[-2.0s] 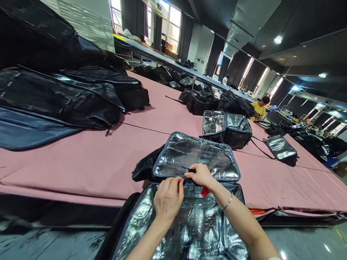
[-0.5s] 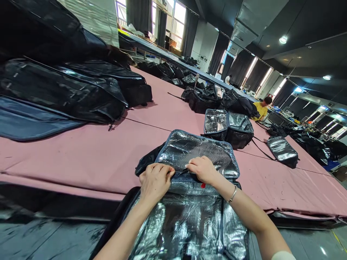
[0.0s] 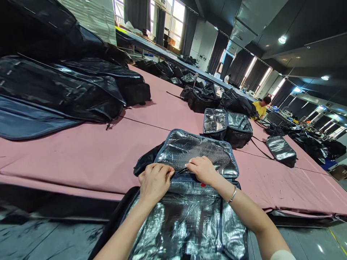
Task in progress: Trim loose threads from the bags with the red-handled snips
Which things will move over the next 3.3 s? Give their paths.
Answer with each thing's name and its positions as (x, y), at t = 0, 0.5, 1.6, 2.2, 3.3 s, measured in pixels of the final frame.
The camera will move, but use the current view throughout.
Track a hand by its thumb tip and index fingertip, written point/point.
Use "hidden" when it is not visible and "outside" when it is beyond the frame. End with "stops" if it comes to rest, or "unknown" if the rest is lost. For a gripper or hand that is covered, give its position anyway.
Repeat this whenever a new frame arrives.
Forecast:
red-handled thread snips: (195, 174) (198, 173) hidden (188, 181) (188, 179)
left hand: (172, 171)/(172, 174) (172, 171)/(172, 175) (158, 171)/(151, 175) (165, 177)/(161, 176) (165, 178)/(159, 176)
right hand: (189, 169)/(188, 168) (195, 170)/(192, 166) (192, 188)/(185, 179) (177, 177)/(175, 176) (172, 177)/(173, 178)

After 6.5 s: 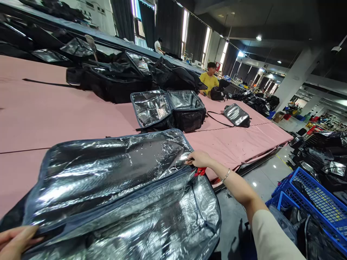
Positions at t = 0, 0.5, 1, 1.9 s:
red-handled thread snips: (195, 165) (196, 165) (208, 167) (226, 173)
black bag with foil and gray lining: (125, 206) (126, 211) (144, 237) (186, 205)
right hand: (188, 163)/(187, 164) (191, 164)/(191, 166) (207, 166)/(200, 167) (223, 169)/(221, 168)

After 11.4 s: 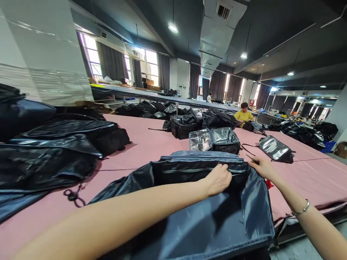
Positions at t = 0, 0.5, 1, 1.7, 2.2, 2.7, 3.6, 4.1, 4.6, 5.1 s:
red-handled thread snips: (259, 168) (258, 169) (269, 164) (187, 169) (189, 165) (189, 167) (186, 168) (187, 169) (193, 169) (194, 166)
black bag with foil and gray lining: (195, 206) (191, 211) (205, 209) (192, 212) (194, 209) (196, 210) (195, 213) (196, 215) (196, 219) (195, 217)
left hand: (227, 177)/(225, 181) (137, 199)/(152, 196) (157, 179)/(160, 178) (159, 178)/(160, 183) (166, 172)/(166, 173) (168, 179)/(165, 184) (163, 176)/(159, 180) (137, 163)/(132, 168) unknown
right hand: (249, 162)/(253, 167) (247, 163)/(253, 168) (258, 158)/(261, 162) (172, 171)/(171, 172) (174, 170)/(174, 171) (179, 168)/(172, 171) (182, 163)/(183, 165) (180, 169)/(182, 167) (182, 174)/(182, 170) (184, 168)/(184, 170)

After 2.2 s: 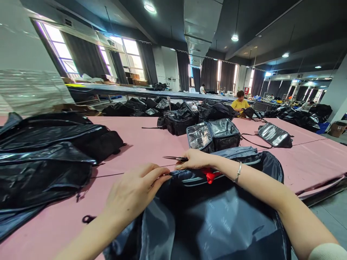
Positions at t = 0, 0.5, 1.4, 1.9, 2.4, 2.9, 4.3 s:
red-handled thread snips: (191, 164) (192, 166) (189, 168) (190, 169) (196, 168) (197, 164) (213, 164)
black bag with foil and gray lining: (203, 209) (205, 210) (206, 214) (207, 215) (207, 219) (206, 217) (211, 214)
left hand: (167, 176)/(168, 176) (170, 184)/(168, 188) (164, 180)/(160, 184) (130, 173)/(126, 178) unknown
right hand: (175, 171)/(175, 172) (180, 168)/(174, 172) (184, 164)/(185, 165) (182, 170)/(184, 167) (185, 175)/(185, 170) (186, 167)/(186, 170) (205, 166)/(203, 165)

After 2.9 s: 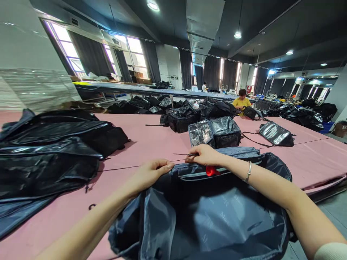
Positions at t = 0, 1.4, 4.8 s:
red-handled thread snips: (196, 159) (211, 159) (340, 236)
black bag with foil and gray lining: (203, 208) (208, 205) (237, 189)
left hand: (178, 165)/(169, 175) (179, 163)/(180, 162) unknown
right hand: (185, 161)/(186, 164) (203, 160)/(202, 159) (314, 227)/(326, 238)

